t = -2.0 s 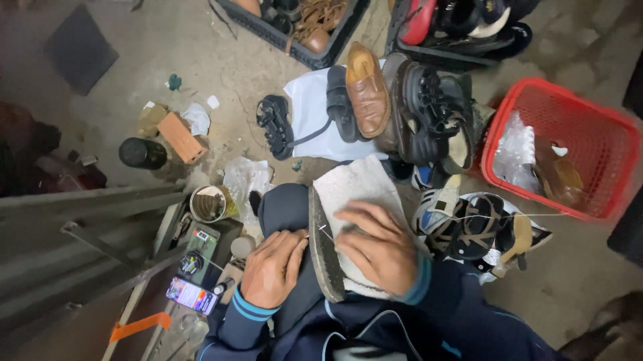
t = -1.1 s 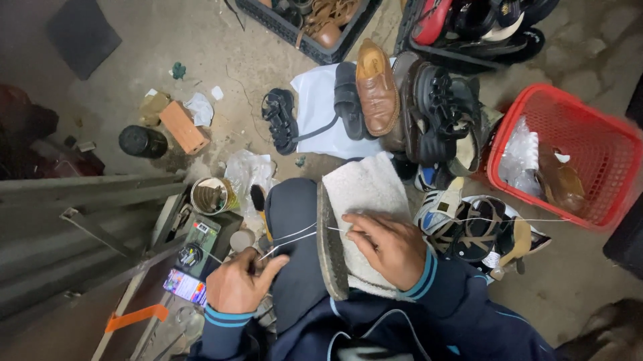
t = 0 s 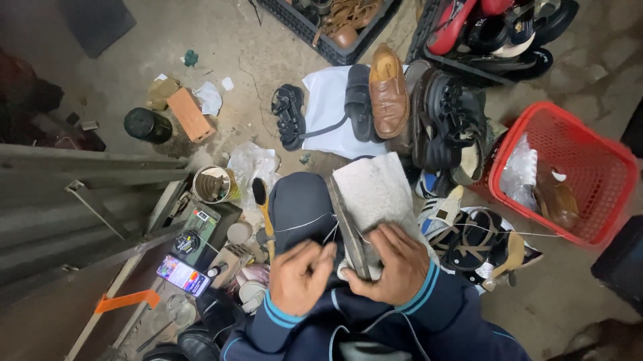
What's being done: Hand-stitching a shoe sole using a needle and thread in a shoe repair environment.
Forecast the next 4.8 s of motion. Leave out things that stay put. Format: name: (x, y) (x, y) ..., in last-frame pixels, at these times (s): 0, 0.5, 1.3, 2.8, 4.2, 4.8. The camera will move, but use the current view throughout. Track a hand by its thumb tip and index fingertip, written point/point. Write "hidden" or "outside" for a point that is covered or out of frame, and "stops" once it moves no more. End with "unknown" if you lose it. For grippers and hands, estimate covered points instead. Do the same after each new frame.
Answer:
gray shoe sole: (348, 229) (350, 229) (340, 232) (366, 219) (344, 235) (344, 236)
stitching awl: (318, 253) (322, 246) (303, 257) (363, 224) (329, 230) (330, 236)
white thread: (327, 229) (333, 231) (314, 233) (347, 219) (353, 228) (353, 234)
left hand: (329, 249)/(310, 270) (320, 253)/(308, 263) (317, 250)/(310, 221) (354, 243)/(363, 221) (327, 239)/(330, 231) (330, 246)/(331, 233)
right hand: (340, 266)/(366, 244) (341, 267)/(374, 256) (335, 296)/(349, 222) (392, 235)/(399, 226) (363, 237)/(365, 229) (360, 246)/(353, 214)

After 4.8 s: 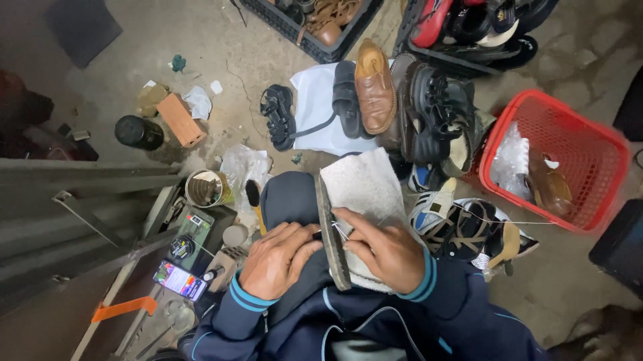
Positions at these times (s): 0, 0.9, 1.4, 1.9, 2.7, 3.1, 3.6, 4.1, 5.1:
gray shoe sole: (331, 233) (322, 236) (329, 230) (328, 232) (328, 232) (334, 226) (326, 229) (352, 212) (355, 209)
stitching awl: (315, 233) (283, 252) (297, 261) (254, 290) (219, 259) (284, 265) (251, 279) (279, 261) (347, 216)
white thread: (339, 230) (304, 233) (311, 238) (294, 250) (289, 248) (309, 239) (297, 250) (324, 217) (330, 213)
left hand: (315, 243)/(317, 230) (301, 246)/(298, 242) (311, 253)/(289, 276) (273, 295)/(272, 295) (229, 256)/(216, 238) (292, 268)/(302, 254) (258, 275)/(266, 260) (288, 259)/(290, 231) (333, 236)/(347, 214)
right hand: (346, 242)/(337, 210) (352, 279)/(350, 253) (324, 292)/(368, 275) (370, 260)/(389, 253) (355, 276)/(380, 284) (330, 289)/(343, 221) (322, 288)/(348, 245) (373, 231)/(380, 229) (375, 229)/(381, 226)

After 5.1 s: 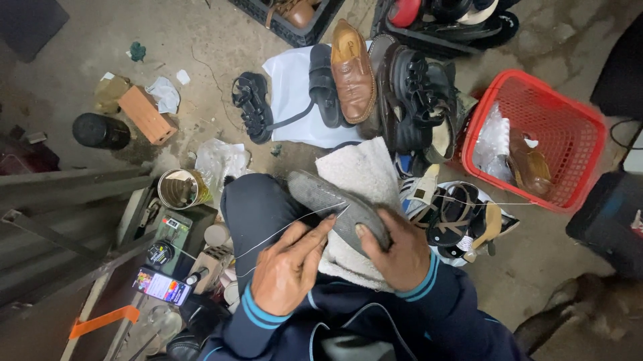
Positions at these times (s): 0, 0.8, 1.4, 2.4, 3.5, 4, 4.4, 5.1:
gray shoe sole: (339, 209) (307, 232) (312, 233) (304, 241) (325, 221) (339, 212) (340, 204) (320, 224)
stitching awl: (331, 221) (290, 234) (297, 234) (258, 270) (290, 253) (311, 234) (279, 252) (223, 283)
white thread: (311, 215) (311, 215) (334, 232) (279, 248) (307, 226) (316, 223) (319, 228) (286, 253)
left hand: (316, 242)/(331, 217) (276, 244)/(290, 232) (295, 243)/(297, 236) (279, 259)/(272, 271) (306, 243)/(309, 245) (313, 233)/(312, 233) (323, 246)/(321, 241) (232, 281)/(228, 263)
right hand: (360, 230)/(367, 226) (374, 205)/(386, 195) (338, 239)/(330, 230) (357, 292)/(350, 293) (336, 256)/(341, 217) (350, 236)/(361, 220) (349, 237)/(361, 221) (330, 270)/(358, 251)

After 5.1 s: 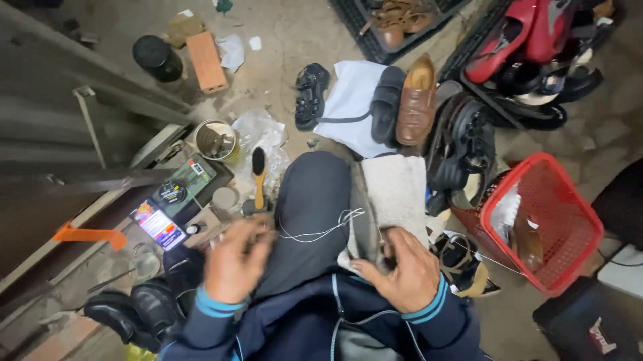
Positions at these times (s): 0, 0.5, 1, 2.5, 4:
gray shoe sole: (364, 216) (366, 218) (375, 213) (388, 211) (376, 213)
stitching awl: (253, 237) (331, 231) (350, 239) (384, 210) (352, 217)
white thread: (321, 231) (359, 215) (372, 223) (387, 204) (387, 204)
left hand: (263, 238)/(263, 220) (341, 232)/(350, 223) (361, 240)/(373, 222) (368, 232)/(377, 210) (342, 223)/(351, 215)
right hand: (365, 259)/(395, 251) (391, 272)/(396, 227) (371, 277)/(394, 224) (398, 238)/(409, 243) (419, 211)/(436, 194)

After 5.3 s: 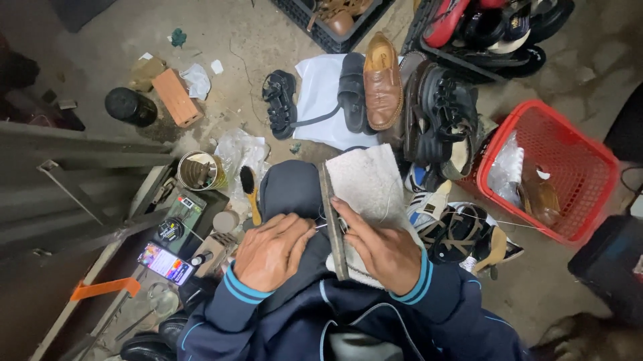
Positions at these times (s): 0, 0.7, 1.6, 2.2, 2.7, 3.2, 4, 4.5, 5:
gray shoe sole: (333, 221) (338, 222) (330, 222) (332, 226) (338, 226) (336, 218) (345, 212) (329, 222) (329, 223)
stitching awl: (318, 227) (326, 225) (272, 250) (288, 274) (303, 233) (315, 228) (337, 220) (307, 238) (278, 256)
white thread: (340, 225) (324, 217) (308, 227) (302, 239) (332, 228) (337, 224) (347, 215) (283, 241) (304, 227)
left hand: (312, 231)/(309, 231) (321, 227)/(321, 234) (291, 241)/(268, 260) (311, 269)/(291, 285) (311, 227)/(313, 226) unknown
right hand: (347, 239)/(339, 204) (359, 243)/(339, 212) (391, 261)/(381, 261) (318, 290)/(352, 249) (324, 280)/(359, 266) (342, 260)/(360, 263) (359, 253)/(388, 261) (354, 259)/(377, 255) (326, 290)/(342, 222)

